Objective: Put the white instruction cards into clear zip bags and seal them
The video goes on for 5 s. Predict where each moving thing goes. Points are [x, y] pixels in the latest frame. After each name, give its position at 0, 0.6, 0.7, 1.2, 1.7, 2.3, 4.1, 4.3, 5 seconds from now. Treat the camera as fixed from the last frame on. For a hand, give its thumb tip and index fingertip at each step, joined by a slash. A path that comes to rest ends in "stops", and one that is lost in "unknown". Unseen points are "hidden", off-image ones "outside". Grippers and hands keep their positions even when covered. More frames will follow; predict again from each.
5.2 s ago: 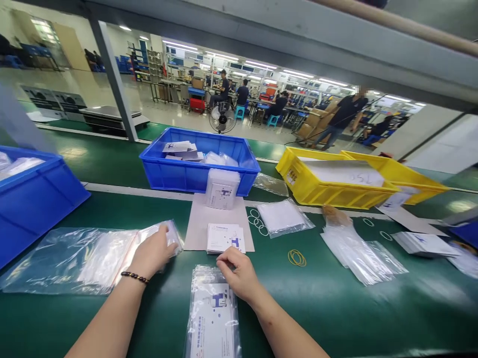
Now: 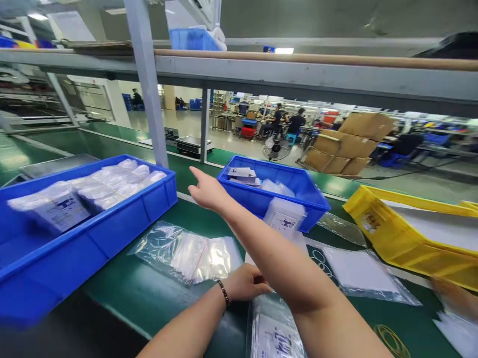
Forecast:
white instruction card: [280, 272] [280, 272] [280, 272] [283, 270] [283, 270] [273, 328] [273, 321] [272, 321] [276, 326]
right hand: [189, 188]/[188, 168] [286, 275]/[288, 259] [287, 277]/[289, 262] [307, 273]/[304, 268] [307, 270]/[302, 263] [283, 308]/[282, 309] [289, 307]/[290, 311] [285, 306]/[285, 309] [276, 303]/[276, 307]

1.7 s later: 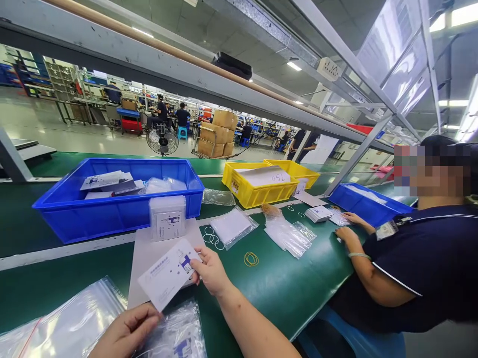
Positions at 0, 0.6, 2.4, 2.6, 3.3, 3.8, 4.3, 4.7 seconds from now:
white instruction card: [170, 273] [166, 349] [171, 335] [171, 335] [176, 336] [181, 336] [174, 338] [176, 342]
left hand: [159, 312]/[147, 339] [164, 310]/[161, 322] unknown
right hand: [186, 260]/[186, 253] [169, 320]/[171, 319] [183, 305]/[184, 309] [180, 307]/[180, 310] [169, 315]/[171, 319] [167, 318]/[167, 319] [180, 306]/[178, 311] [178, 306]/[176, 312]

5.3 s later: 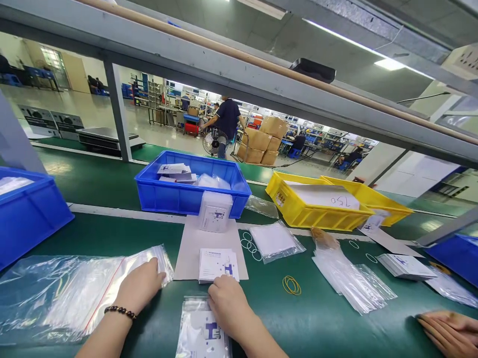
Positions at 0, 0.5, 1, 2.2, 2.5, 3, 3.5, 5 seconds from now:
clear zip bag: [149, 266] [150, 268] [199, 314] [199, 336] [200, 320] [196, 311] [190, 345] [201, 347]
white instruction card: [218, 264] [218, 264] [218, 264] [218, 264] [218, 264] [218, 264] [218, 264] [211, 313]
left hand: [160, 269]/[157, 276] [152, 267]/[158, 266] [203, 288]/[192, 300] unknown
right hand: [213, 297]/[212, 300] [209, 287]/[206, 292] [203, 286]/[195, 283] [201, 285]/[201, 287] [202, 286]/[201, 275] [206, 293]/[199, 293] [229, 274]/[223, 280] [222, 281]/[219, 284]

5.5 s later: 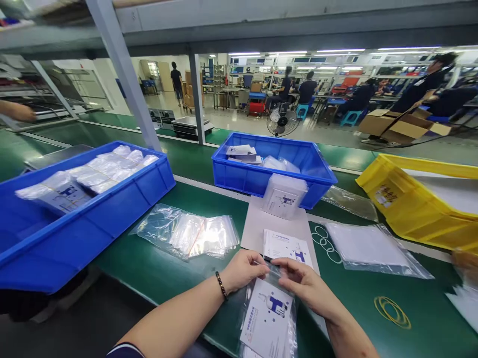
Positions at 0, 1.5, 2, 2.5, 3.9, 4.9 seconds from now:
clear zip bag: hidden hidden [222, 233] [261, 295] [260, 285] [267, 293]
left hand: [271, 269]/[265, 271] [249, 246]/[252, 250] [219, 237]/[217, 240] [261, 272]/[250, 282] [263, 265]/[258, 274] [263, 288]/[256, 278]
right hand: [277, 277]/[271, 268] [278, 271]/[281, 282] [279, 271]/[274, 275] [264, 268]/[257, 262] unknown

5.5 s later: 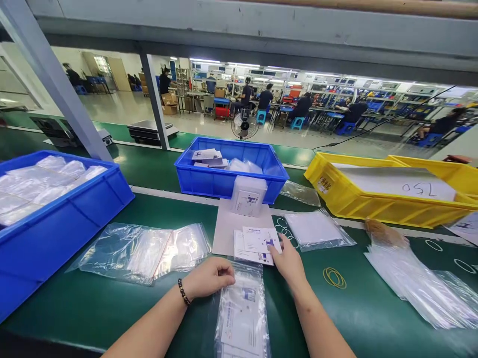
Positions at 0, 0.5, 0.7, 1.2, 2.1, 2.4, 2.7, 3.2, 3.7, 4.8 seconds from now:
clear zip bag: [241, 295] [244, 295] [243, 313] [243, 310] [239, 315] [239, 315] hidden hidden hidden hidden
white instruction card: [261, 240] [245, 292] [241, 322] [242, 317] [239, 325] stops
clear zip bag: hidden hidden hidden hidden [191, 241] [228, 267] [230, 289] [228, 292] [236, 293] [231, 290]
left hand: [233, 279]/[230, 284] [241, 272]/[238, 280] [244, 270]/[242, 269] [239, 269]/[235, 275] [190, 248]/[195, 241] [220, 259]/[221, 252] [236, 257]/[230, 273] [238, 268]/[229, 280] [235, 272]/[224, 278] [227, 250]/[226, 264]
right hand: [271, 243]/[276, 232] [256, 263]/[254, 266] [249, 280]/[251, 289] [248, 271]/[253, 276] [248, 264]/[247, 266] [239, 264]/[235, 253] [241, 271]/[231, 256] [242, 267]/[244, 283] [247, 260]/[249, 275] [234, 269]/[227, 267]

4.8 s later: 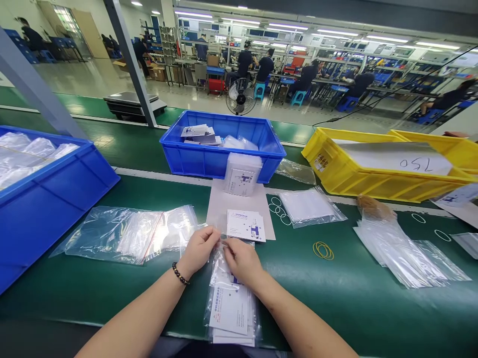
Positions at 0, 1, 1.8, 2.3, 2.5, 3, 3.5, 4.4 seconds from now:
clear zip bag: [223, 266] [232, 278] [233, 283] [237, 284] [235, 281] [232, 284] [230, 289] [231, 286]
white instruction card: [246, 225] [252, 221] [250, 228] [237, 294] [235, 289] [231, 292] [228, 297] [230, 297]
left hand: [219, 230]/[217, 243] [228, 260]/[225, 264] [235, 263]/[232, 268] [235, 251]/[234, 245] [231, 244]/[225, 251] [230, 247]/[227, 251] [231, 251]/[230, 255] [189, 227]/[184, 230]
right hand: [226, 247]/[220, 245] [270, 219]/[273, 210] [267, 220]/[269, 217] [243, 259]/[244, 263] [242, 253]/[237, 241] [236, 248]/[238, 251] [233, 249]/[239, 257] [242, 239]/[240, 239]

